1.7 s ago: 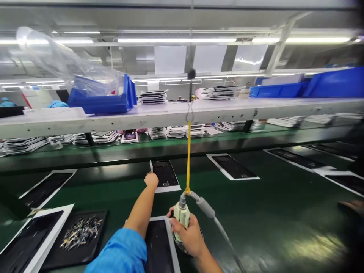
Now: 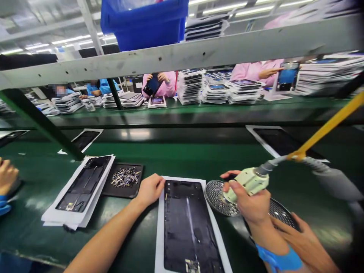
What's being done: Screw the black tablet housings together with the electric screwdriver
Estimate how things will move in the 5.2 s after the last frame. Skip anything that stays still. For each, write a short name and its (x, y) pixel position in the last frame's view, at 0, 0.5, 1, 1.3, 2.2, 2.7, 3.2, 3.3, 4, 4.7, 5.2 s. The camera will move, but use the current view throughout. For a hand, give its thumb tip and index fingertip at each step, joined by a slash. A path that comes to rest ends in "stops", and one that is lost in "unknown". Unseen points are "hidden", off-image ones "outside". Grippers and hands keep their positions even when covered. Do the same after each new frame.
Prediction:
pale green electric screwdriver: (248, 184) (245, 183) (240, 182) (243, 178) (253, 171) stops
round perforated screw tray: (222, 197) (222, 197) (222, 197) (222, 197) (220, 193) (220, 197) (236, 216) (240, 221) (256, 231) (283, 229) (286, 227)
left hand: (162, 180)/(163, 185) (165, 191)/(167, 192) (164, 187)/(163, 191) (164, 186)/(163, 191) (172, 185)/(171, 186) stops
right hand: (226, 178)/(227, 175) (225, 178)/(225, 176) (222, 178)/(222, 174) (223, 177)/(226, 168) (228, 213)/(226, 213) (227, 214)/(230, 218) (247, 241)/(252, 243) (252, 246)/(260, 250) (272, 260)/(283, 267) (301, 243)/(325, 260) (304, 243)/(337, 261)

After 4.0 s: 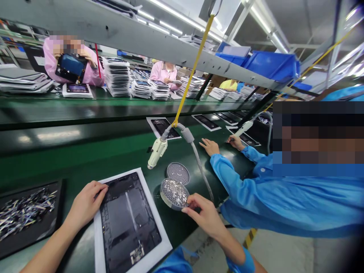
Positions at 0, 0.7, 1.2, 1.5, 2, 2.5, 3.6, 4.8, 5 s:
round perforated screw tray: (175, 193) (185, 183) (186, 181) (186, 183) (187, 181) (188, 183) (172, 199) (158, 183) (158, 183)
right hand: (183, 207)/(187, 207) (192, 188)/(200, 190) (192, 187)/(202, 188) (192, 186)/(203, 188) (195, 187)/(205, 188) (194, 187)/(205, 188) (181, 216)/(184, 209) unknown

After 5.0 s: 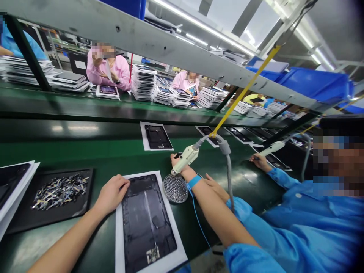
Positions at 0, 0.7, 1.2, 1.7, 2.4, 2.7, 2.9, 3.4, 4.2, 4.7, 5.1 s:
round perforated screw tray: (176, 188) (176, 188) (174, 188) (187, 200) (188, 197) stops

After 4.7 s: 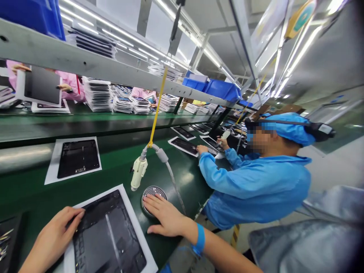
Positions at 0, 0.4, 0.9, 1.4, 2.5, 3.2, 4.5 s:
black tablet housing on white foam sheet: (77, 158) (77, 158) (77, 158) (77, 158) (45, 164) (39, 166) hidden
left hand: (82, 215)/(84, 215) (83, 215)/(84, 214) (83, 214)/(84, 215) (83, 214)/(85, 216) (48, 196)/(53, 195) (23, 190)/(32, 190) outside
right hand: (148, 236)/(143, 204) (160, 204)/(158, 203) (146, 194)/(150, 200) (147, 194)/(150, 199) (154, 210)/(151, 208) (157, 207)/(154, 207) (156, 209)/(155, 206)

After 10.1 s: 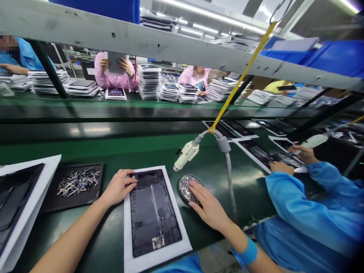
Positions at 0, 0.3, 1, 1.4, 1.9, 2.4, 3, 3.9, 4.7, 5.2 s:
left hand: (135, 183)/(138, 184) (132, 176)/(133, 177) (129, 175)/(132, 178) (129, 179)/(130, 183) (131, 177)/(132, 176) (131, 175)/(132, 175) stops
right hand: (191, 202)/(187, 188) (184, 201)/(181, 186) (189, 199)/(186, 185) (188, 198)/(186, 185) (189, 205)/(186, 190) (187, 194)/(185, 180) (187, 204)/(184, 186) (183, 207)/(182, 185) (182, 196)/(182, 180) (188, 204)/(190, 186)

